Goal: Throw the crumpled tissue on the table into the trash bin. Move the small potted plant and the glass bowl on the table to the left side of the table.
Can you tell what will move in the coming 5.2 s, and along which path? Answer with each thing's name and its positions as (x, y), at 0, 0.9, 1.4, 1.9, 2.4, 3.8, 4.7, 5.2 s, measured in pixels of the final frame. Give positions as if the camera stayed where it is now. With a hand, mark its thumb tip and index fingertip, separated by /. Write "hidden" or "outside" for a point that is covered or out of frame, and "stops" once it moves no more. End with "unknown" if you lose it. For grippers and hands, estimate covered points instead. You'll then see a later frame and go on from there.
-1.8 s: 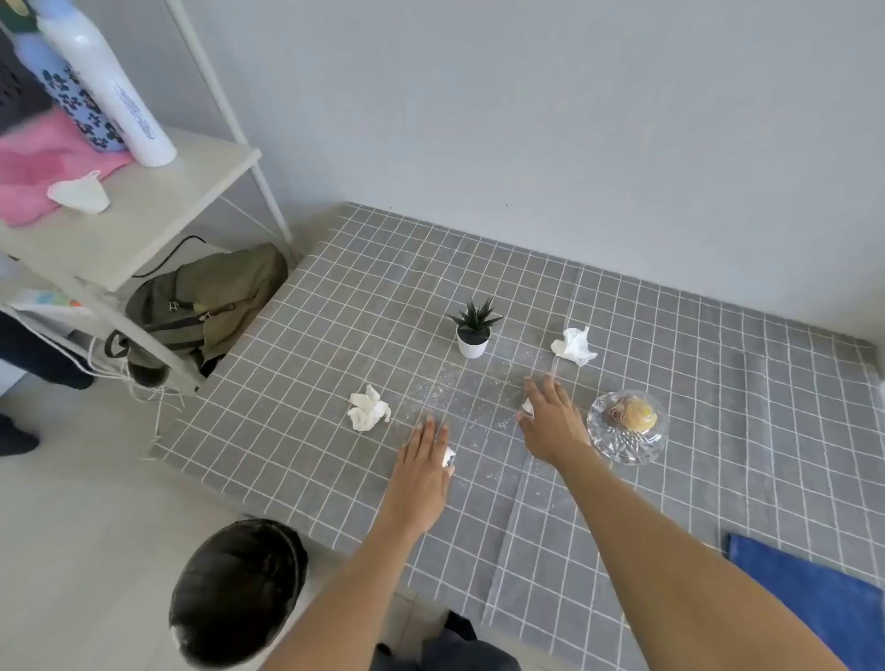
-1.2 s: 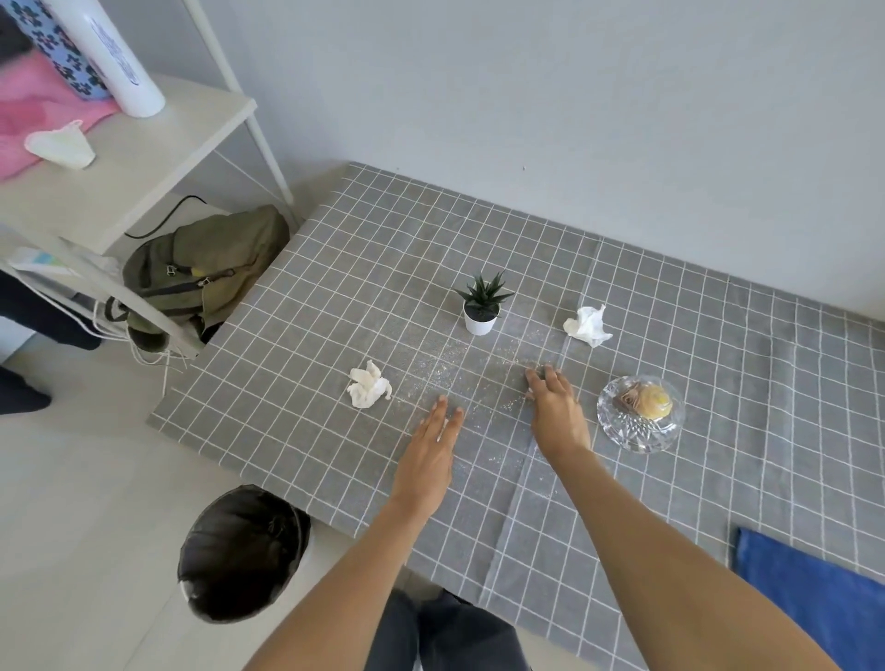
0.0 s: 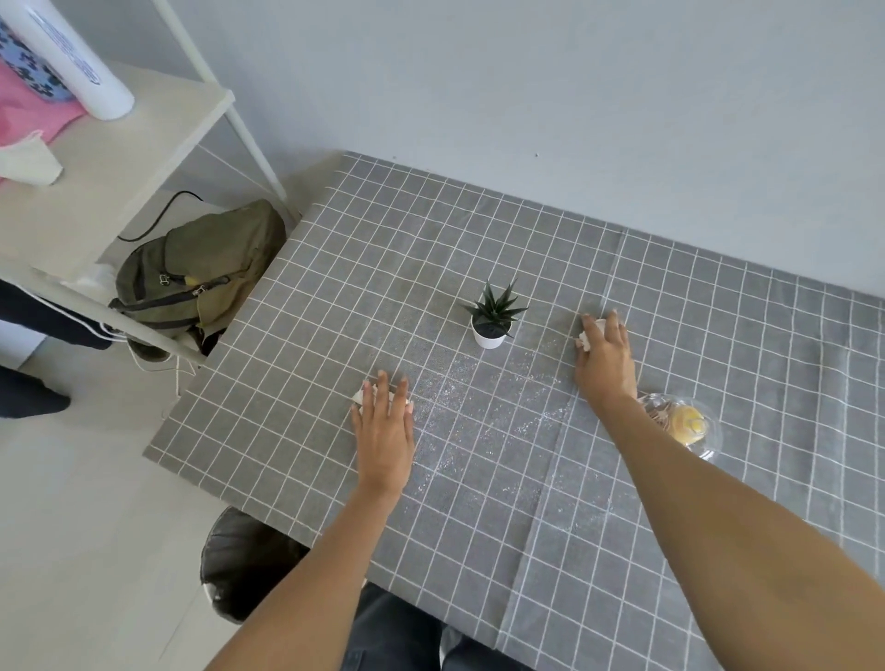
crumpled white tissue: (373, 398) (340, 408) (242, 486) (144, 563) (214, 574) (275, 557) stops
crumpled white tissue: (590, 335) (521, 390) (380, 429) (235, 513) (260, 543) (298, 532) stops
left hand: (407, 408)/(401, 382) (361, 449)/(364, 404) (227, 529)/(205, 482) (21, 646)/(28, 606) (114, 625)/(119, 597) (165, 592)/(145, 573) outside outside
right hand: (583, 347)/(588, 317) (531, 415)/(522, 367) (365, 468)/(336, 421) (156, 576)/(129, 534) (181, 590)/(167, 554) (229, 563)/(223, 523) (79, 596)/(75, 539) (113, 607)/(116, 536)

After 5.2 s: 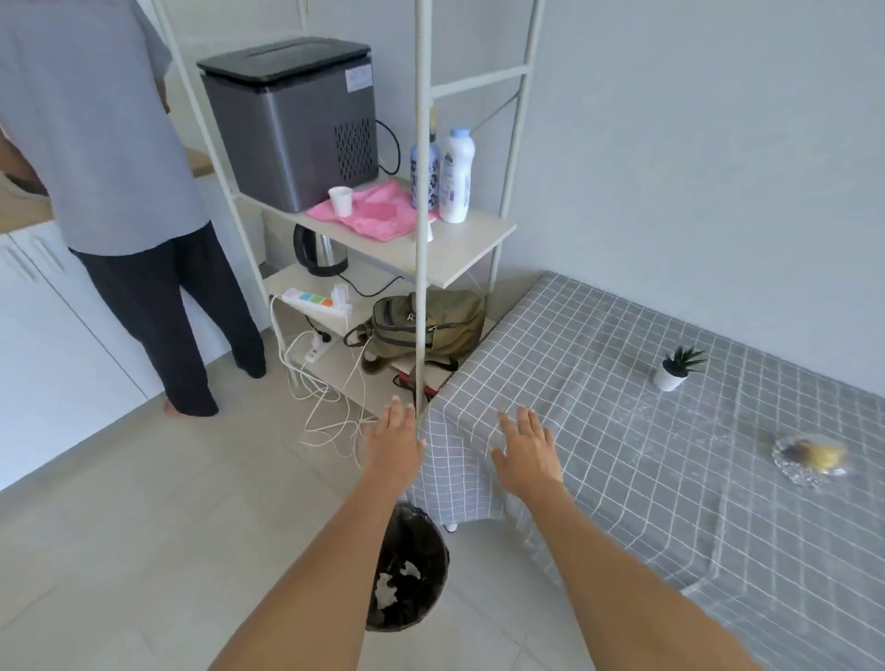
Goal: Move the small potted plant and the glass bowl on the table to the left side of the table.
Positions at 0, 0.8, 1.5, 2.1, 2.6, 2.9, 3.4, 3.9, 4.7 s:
small potted plant: (675, 369) (675, 369) (675, 369) (675, 369) (675, 369) (671, 370) (674, 372) (643, 376) (549, 358)
glass bowl with yellow item: (810, 459) (810, 459) (810, 459) (810, 459) (810, 459) (806, 457) (802, 458) (773, 445) (624, 358)
left hand: (421, 434)/(408, 397) (684, 466)/(670, 427) (691, 412)/(680, 388) (682, 412)/(666, 384) (693, 393)/(651, 363) (694, 383)/(668, 367) (689, 386)/(672, 377) (659, 389)/(639, 380) (564, 368)/(542, 358)
right hand: (495, 441)/(503, 401) (778, 507)/(793, 469) (805, 455)/(827, 432) (792, 454)/(852, 439) (771, 459)/(838, 444) (771, 459)/(840, 443) (769, 458)/(831, 443) (748, 446)/(798, 432) (608, 370)/(633, 341)

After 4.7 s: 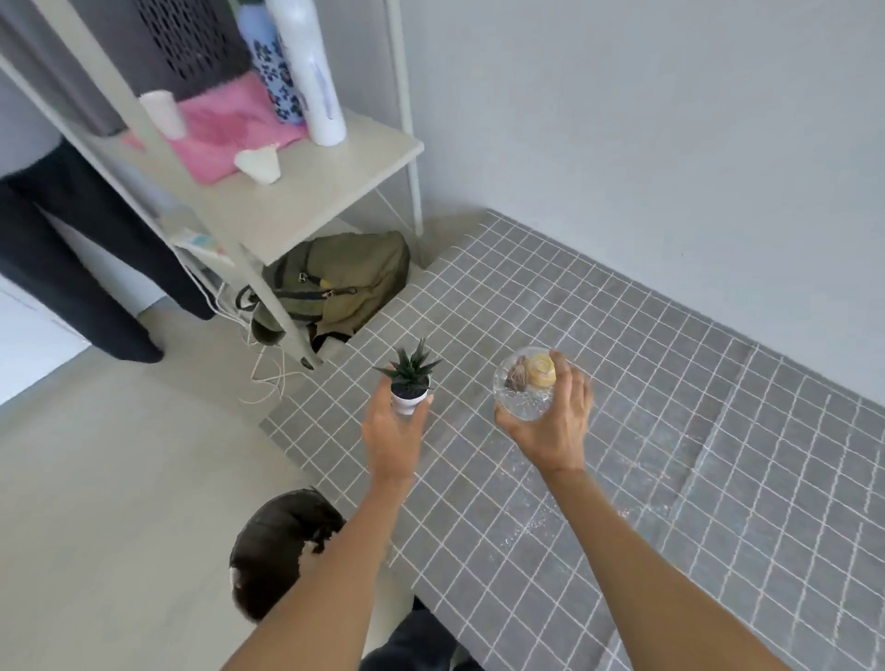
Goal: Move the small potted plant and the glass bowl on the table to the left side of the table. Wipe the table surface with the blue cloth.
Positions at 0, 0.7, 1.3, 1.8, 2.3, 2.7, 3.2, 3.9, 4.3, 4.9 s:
small potted plant: (409, 380) (419, 367) (422, 356) stops
glass bowl with yellow item: (528, 382) (472, 335) (470, 322) stops
left hand: (430, 397)/(403, 377) (438, 378)/(413, 359) (438, 370)/(411, 349) (437, 383)/(394, 350) (461, 431)/(437, 398) (572, 495)/(556, 447) (665, 639)/(660, 568) outside outside outside
right hand: (495, 403)/(548, 355) (449, 358)/(488, 310) (448, 348)/(485, 294) (456, 353)/(496, 297) (550, 421)/(575, 390) (685, 556)/(713, 523) outside outside outside outside

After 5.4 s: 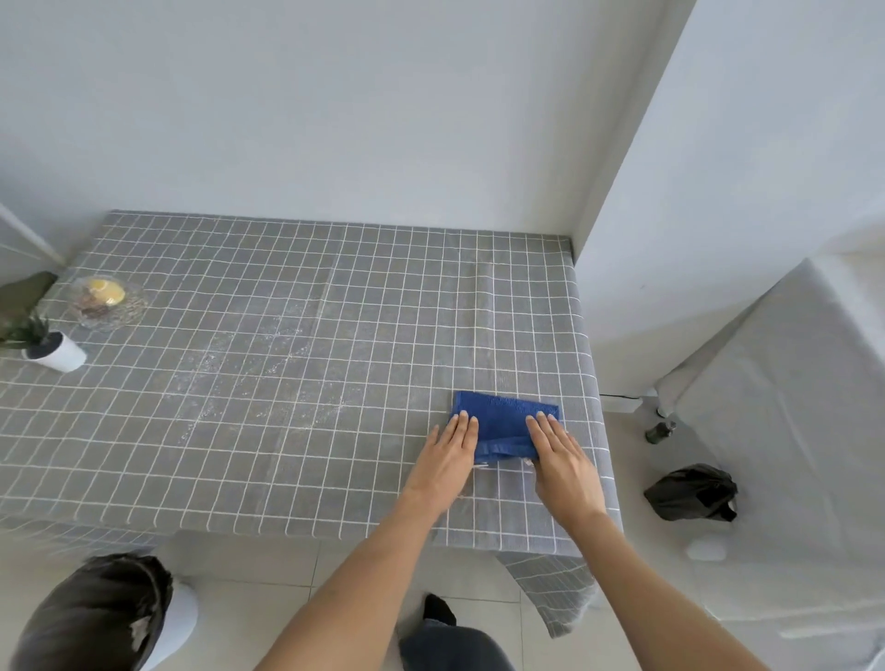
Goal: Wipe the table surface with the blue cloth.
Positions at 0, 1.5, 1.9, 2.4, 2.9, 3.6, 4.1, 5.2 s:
blue cloth: (503, 425) (244, 353) (232, 350) (245, 355) (251, 355) (208, 369) (206, 380) (179, 396)
left hand: (452, 448)/(470, 408) (199, 381)/(217, 344) (199, 377)/(202, 342) (173, 337)/(178, 313) (170, 340)/(178, 315) (132, 364)/(143, 339) (112, 376)/(124, 348) (110, 376)/(123, 349)
right hand: (544, 477)/(534, 428) (279, 387)/(275, 349) (226, 382)/(258, 344) (200, 356)/(234, 321) (218, 351)/(239, 319) (176, 364)/(194, 335) (179, 377)/(196, 343) (148, 402)/(156, 368)

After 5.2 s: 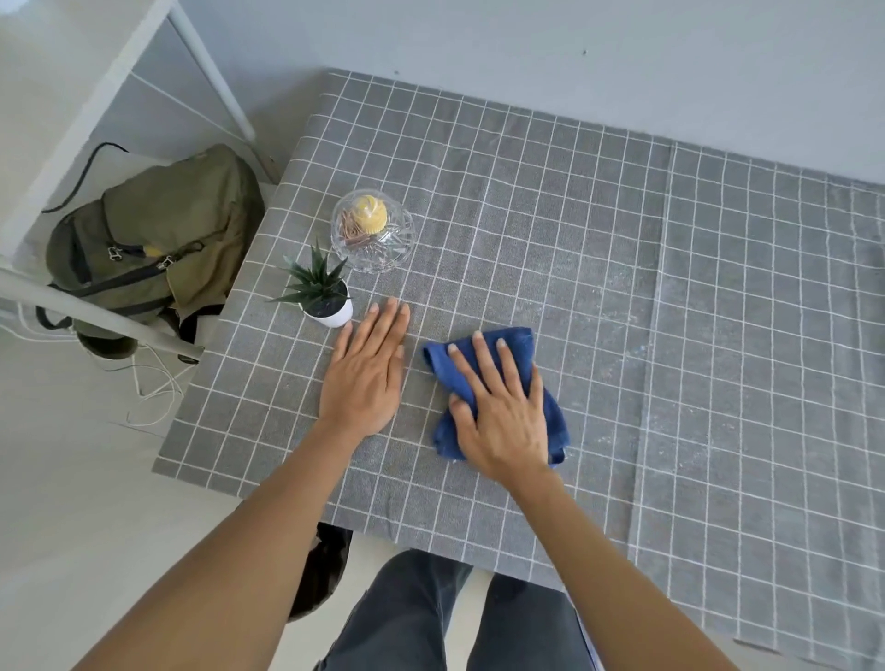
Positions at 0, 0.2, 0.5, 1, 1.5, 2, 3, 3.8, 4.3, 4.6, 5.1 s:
blue cloth: (495, 396) (573, 386) (533, 385) (629, 401) (516, 409) (541, 430) (530, 478) (575, 507) (617, 500) (603, 481) (625, 458)
left hand: (395, 347)/(399, 305) (396, 347)/(400, 306) (395, 347)/(398, 304) (394, 346)/(400, 306) (397, 347)/(400, 307) (418, 394)/(418, 348) (394, 397)/(398, 353) (393, 398)/(395, 353) (394, 402)/(397, 356) (444, 400)/(446, 352) (505, 388)/(499, 342)
right hand: (456, 398)/(454, 346) (542, 372)/(554, 325) (494, 373)/(504, 324) (595, 383)/(616, 344) (481, 399)/(492, 349) (500, 416)/(520, 365) (496, 468)/(514, 413) (544, 489)/(569, 438) (583, 475)/(607, 432) (579, 456)/(611, 416) (595, 440)/(610, 389)

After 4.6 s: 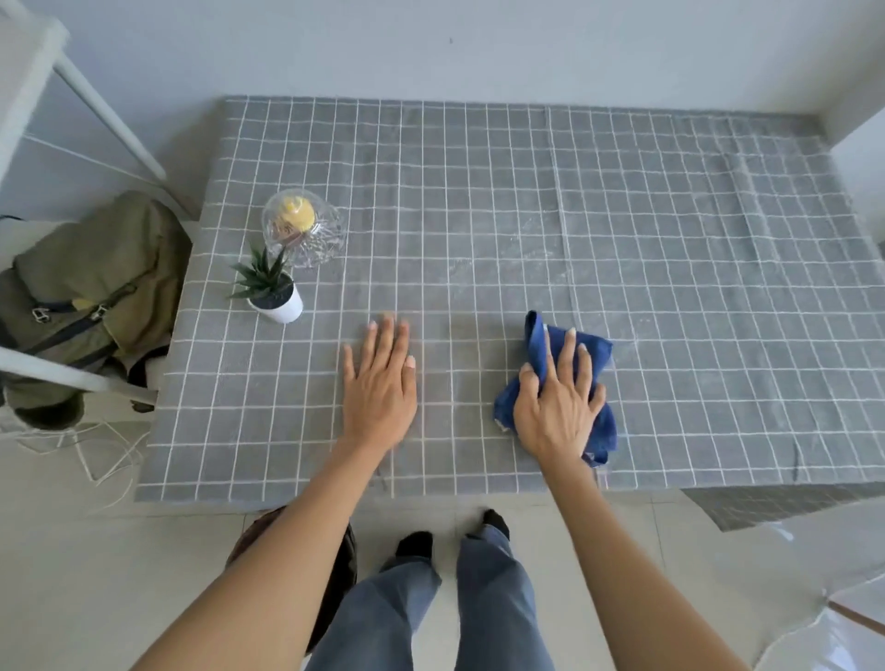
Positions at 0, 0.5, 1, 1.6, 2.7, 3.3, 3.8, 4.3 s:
blue cloth: (557, 389) (570, 366) (586, 365) (632, 353) (609, 352) (584, 362) (639, 353) (473, 293)
left hand: (406, 357)/(397, 318) (457, 335)/(442, 300) (467, 338)/(442, 300) (465, 336)/(442, 299) (460, 336)/(442, 298) (450, 332)/(440, 297) (450, 333)/(441, 297) (390, 271)/(385, 240)
right hand: (532, 372)/(550, 334) (542, 358)/(545, 314) (555, 357)/(554, 314) (600, 337)/(608, 301) (576, 344)/(576, 301) (552, 361)/(545, 316) (611, 336)/(619, 304) (439, 290)/(435, 251)

